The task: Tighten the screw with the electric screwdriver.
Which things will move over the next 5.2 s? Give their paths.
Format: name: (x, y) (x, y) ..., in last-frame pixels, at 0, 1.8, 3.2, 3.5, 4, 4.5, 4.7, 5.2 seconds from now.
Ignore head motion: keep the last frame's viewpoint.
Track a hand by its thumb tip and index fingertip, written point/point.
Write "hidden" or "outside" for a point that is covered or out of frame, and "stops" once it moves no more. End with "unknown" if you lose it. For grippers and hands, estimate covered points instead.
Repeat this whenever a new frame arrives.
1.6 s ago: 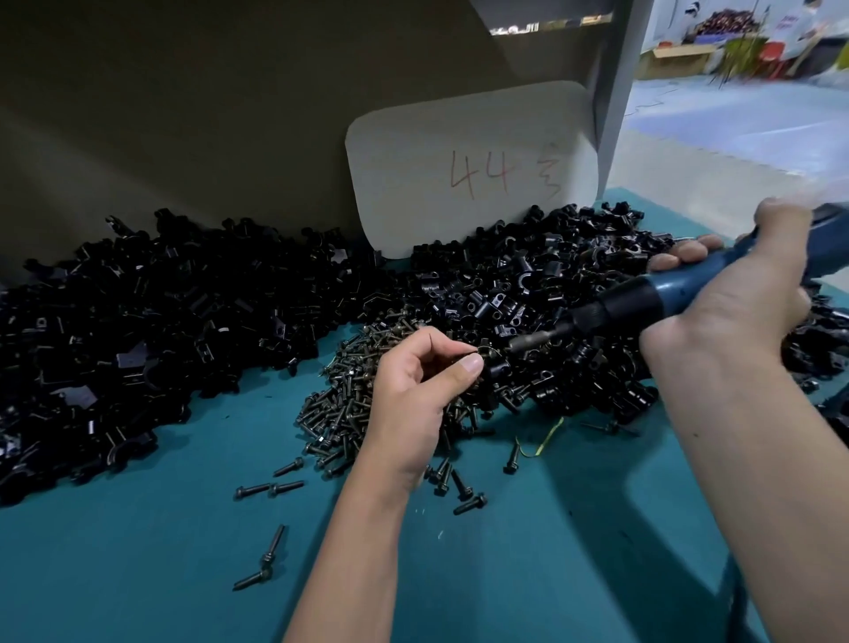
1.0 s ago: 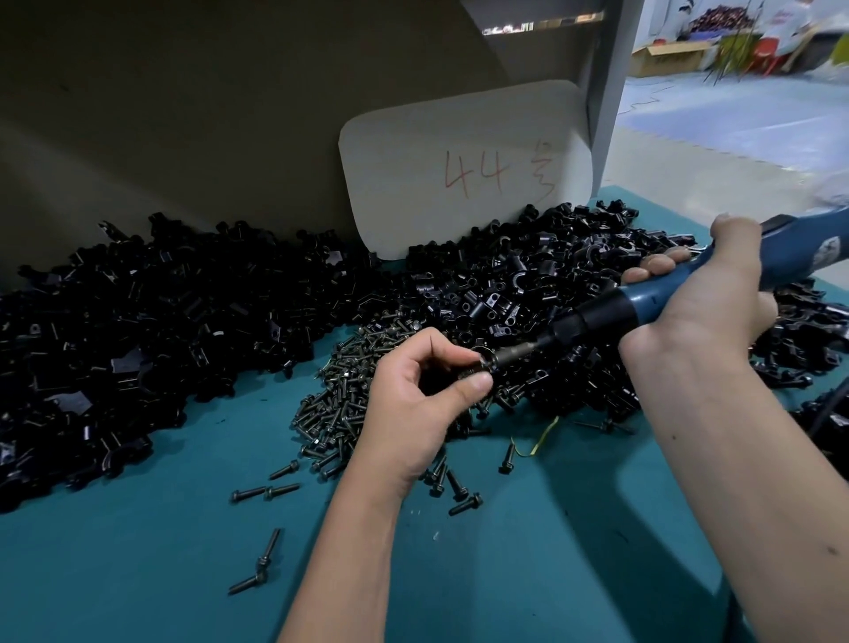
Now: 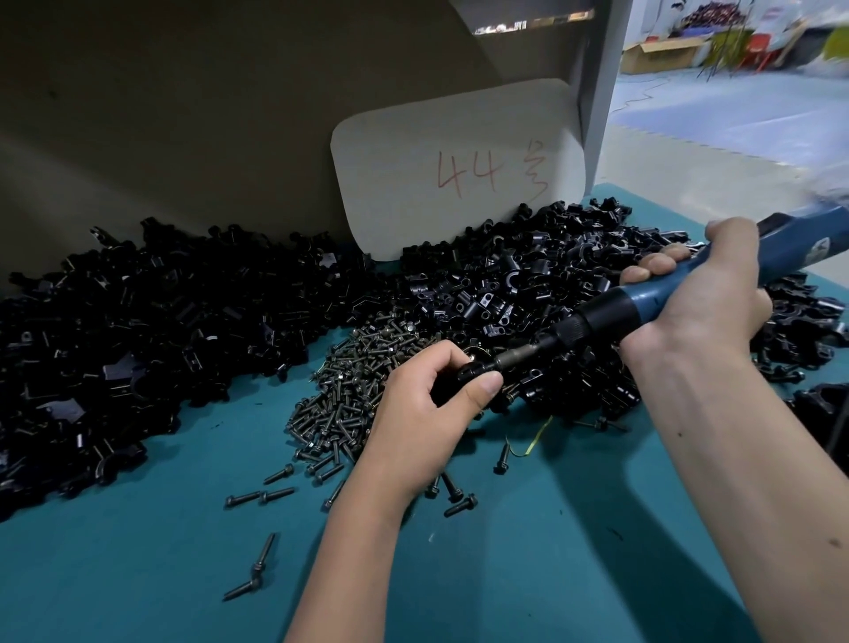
blue electric screwdriver: (670, 289) (637, 226) (644, 269) (667, 276) (670, 284) (667, 283) (664, 287) (653, 296)
assembled black plastic clamp: (455, 383) (433, 369) (425, 372) (441, 377) (449, 378) (452, 379) (450, 382) (446, 385)
left hand: (499, 376)/(475, 392) (445, 359)/(459, 359) (460, 363)/(466, 352) (474, 368)/(485, 360) (487, 375)/(495, 359) (488, 375)/(493, 363) (484, 379)/(493, 367) (481, 382)/(486, 368)
right hand: (681, 232)/(698, 250) (730, 196)/(665, 182) (667, 172)/(644, 222) (672, 213)/(683, 240) (687, 221)/(698, 248) (683, 223)/(693, 250) (680, 226)/(686, 253) (671, 238)/(677, 261)

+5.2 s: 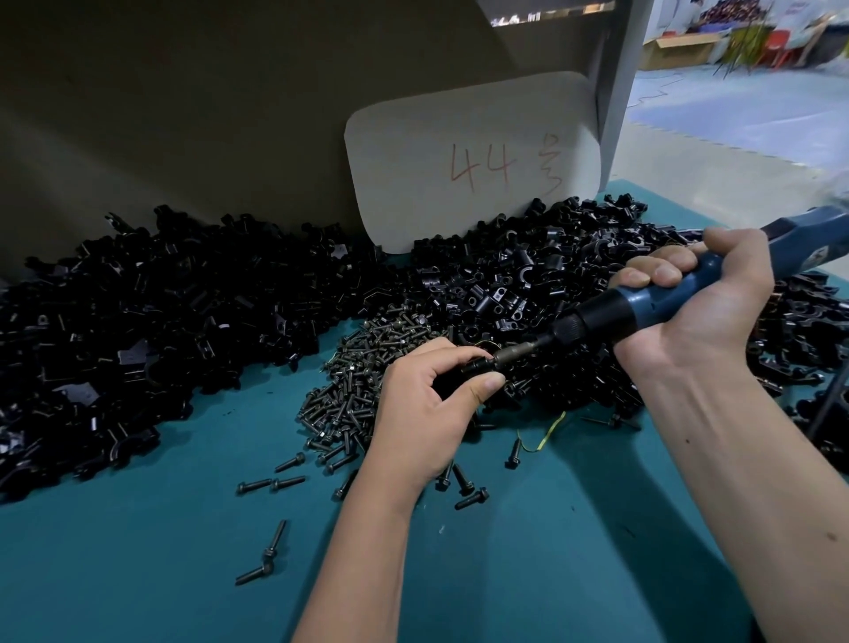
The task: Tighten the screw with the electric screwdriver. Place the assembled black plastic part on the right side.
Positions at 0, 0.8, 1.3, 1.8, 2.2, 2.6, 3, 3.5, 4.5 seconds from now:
blue electric screwdriver: (674, 293) (672, 295) (670, 297) (669, 297) (672, 295) (671, 290) (658, 278) (597, 287) (488, 407)
assembled black plastic clamp: (459, 378) (462, 377) (462, 379) (463, 380) (466, 379) (461, 374) (466, 376) (373, 364) (487, 338)
left hand: (495, 376)/(500, 362) (497, 376)/(501, 365) (499, 379)/(500, 365) (501, 377)/(502, 364) (504, 378)/(503, 363) (498, 362)/(499, 370) (438, 298)/(495, 350) (387, 338)/(397, 344) (456, 266)/(535, 304)
right hand: (695, 234)/(700, 257) (689, 235)/(696, 262) (684, 236)/(691, 263) (685, 236)/(693, 263) (684, 236)/(692, 262) (685, 229)/(694, 258) (702, 187)/(682, 236) (565, 237)/(581, 246) (486, 330)/(495, 322)

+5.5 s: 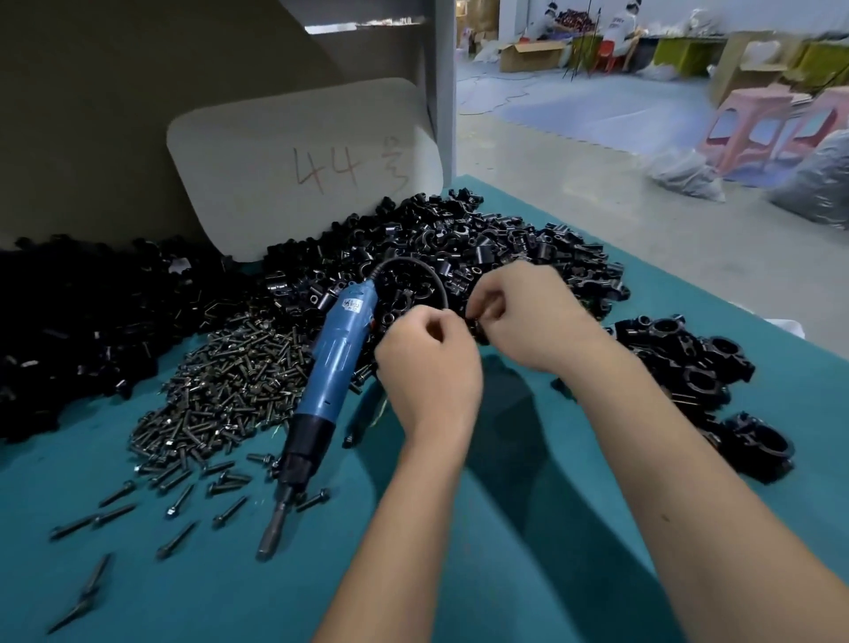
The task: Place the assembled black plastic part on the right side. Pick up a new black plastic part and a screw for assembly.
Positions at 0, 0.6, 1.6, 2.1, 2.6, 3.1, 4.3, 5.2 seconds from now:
small curved black clamp piece: hidden hidden (227, 334) (265, 306) (262, 313) (273, 312) (236, 331) (210, 334)
black plastic clamp body: hidden hidden (139, 390) (166, 358) (238, 337) (236, 341) (224, 347) (206, 356)
left hand: (440, 319)/(459, 332) (341, 322)/(356, 339) (147, 390)/(133, 375) (176, 328)/(162, 361) (257, 346)/(224, 326) (262, 344)/(227, 321) (227, 341)/(229, 321) (193, 337)/(212, 335)
right hand: (500, 315)/(466, 322) (384, 333)/(399, 334) (201, 351)/(210, 341) (256, 280)/(263, 321) (272, 330)/(248, 301) (280, 292)/(259, 286) (251, 340)/(209, 326) (243, 322)/(248, 330)

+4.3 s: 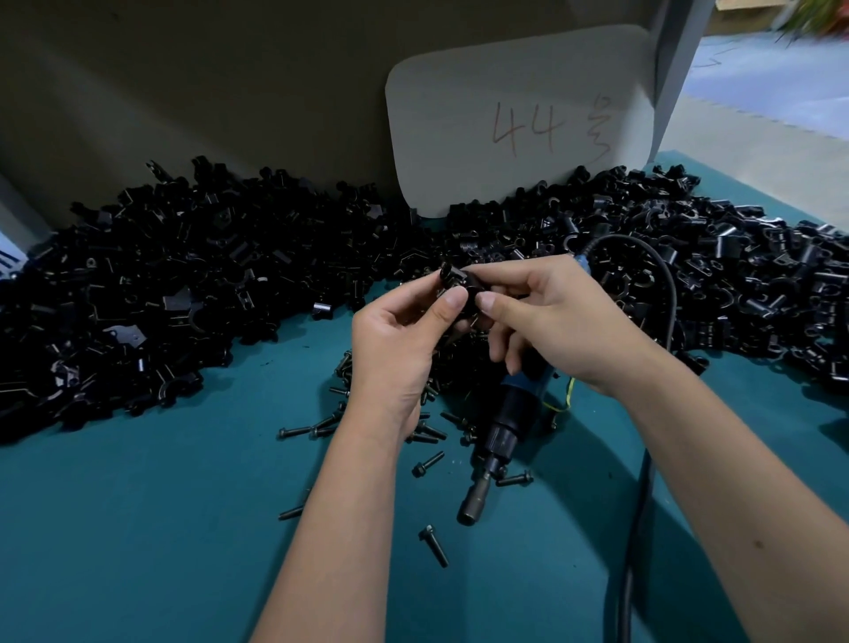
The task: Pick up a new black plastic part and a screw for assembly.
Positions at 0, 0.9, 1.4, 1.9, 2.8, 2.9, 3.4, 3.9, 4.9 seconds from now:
small curved black clamp piece: (467, 285) (432, 283) (481, 294) (466, 301) (462, 281) (461, 281) (467, 292) stops
black plastic clamp body: (452, 300) (424, 304) (472, 315) (455, 323) (463, 311) (462, 311) (460, 320) (464, 319) (465, 337)
dark metal screw: hidden (468, 285) (492, 276) (463, 291) (462, 272) (462, 272) (465, 284) (467, 286) hidden
left hand: (461, 294)/(453, 274) (415, 283)/(434, 285) (483, 300)/(486, 290) (470, 303)/(476, 285) (464, 298)/(454, 280) (462, 297)/(454, 279) (470, 305)/(466, 283) (469, 303)/(465, 280) (476, 310)/(482, 297)
right hand: (477, 298)/(453, 275) (475, 278)/(480, 287) (501, 267)/(507, 280) (470, 277)/(475, 292) (477, 271)/(467, 260) (472, 272)/(465, 266) (473, 270)/(500, 313) (476, 287)/(485, 298) (471, 273)/(505, 323)

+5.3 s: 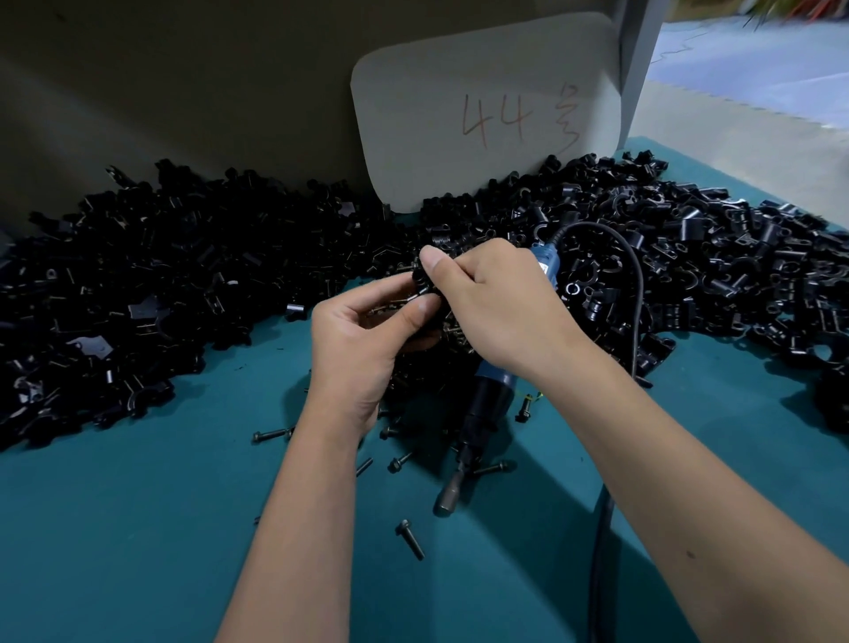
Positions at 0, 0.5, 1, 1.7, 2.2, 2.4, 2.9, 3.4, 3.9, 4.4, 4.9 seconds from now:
small curved black clamp piece: (426, 281) (372, 292) (387, 288) (403, 292) (418, 303) (421, 299) (414, 295) (409, 298) (413, 301) (408, 302) (404, 300)
black plastic clamp body: (428, 313) (363, 316) (383, 312) (402, 316) (403, 333) (409, 328) (402, 327) (397, 328) (403, 327) (398, 330) (390, 329)
dark metal screw: hidden (349, 273) (374, 271) (397, 278) hidden hidden hidden hidden hidden hidden hidden
left hand: (432, 295)/(428, 268) (353, 277)/(365, 289) (406, 292)/(402, 281) (431, 295)/(435, 283) (417, 278)/(436, 276) (424, 274)/(435, 275) (404, 266)/(428, 265) (396, 266)/(418, 269) (404, 263)/(427, 269) (400, 265)/(431, 270) (389, 260)/(413, 267)
right hand: (428, 245)/(467, 322) (407, 416)/(414, 408) (443, 263)/(448, 263) (431, 289)/(430, 288) (428, 279)/(413, 281) (428, 268)/(447, 285) (423, 267)/(406, 269) (414, 271)/(405, 280) (409, 272)/(423, 277) (407, 281)/(405, 279) (407, 281)/(409, 279)

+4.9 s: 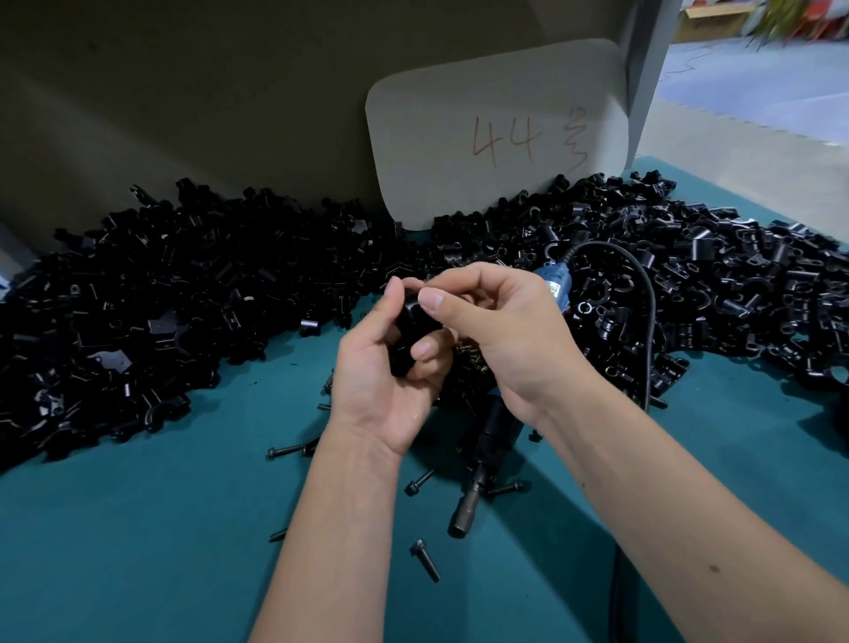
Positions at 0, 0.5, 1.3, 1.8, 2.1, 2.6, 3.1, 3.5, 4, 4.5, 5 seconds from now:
small curved black clamp piece: (419, 320) (419, 309) (432, 296) (437, 297) (444, 297) (451, 299) (441, 300) (439, 302) (450, 303) stops
black plastic clamp body: (406, 347) (414, 328) (427, 320) (432, 323) (438, 325) (446, 326) (438, 327) (435, 325) (443, 329) stops
dark metal screw: hidden (430, 297) (439, 290) (445, 292) (448, 291) (449, 292) (449, 292) (449, 296) (457, 293) (458, 295) hidden
left hand: (405, 280)/(429, 287) (451, 308)/(443, 294) (440, 307)/(432, 293) (442, 306)/(432, 290) (448, 310)/(445, 295) (456, 313)/(457, 294) (442, 307)/(449, 299) (437, 306)/(437, 298) (449, 308)/(451, 298) (459, 316)/(460, 307) (474, 326)/(452, 305)
right hand: (423, 301)/(425, 299) (439, 299)/(434, 295) (450, 293)/(445, 293) (452, 290)/(460, 305) (454, 285)/(470, 314) (456, 273)/(487, 318) (463, 294)/(469, 302) (466, 292)/(453, 288) (464, 285)/(473, 302) (466, 280)/(490, 315) (459, 277)/(490, 329)

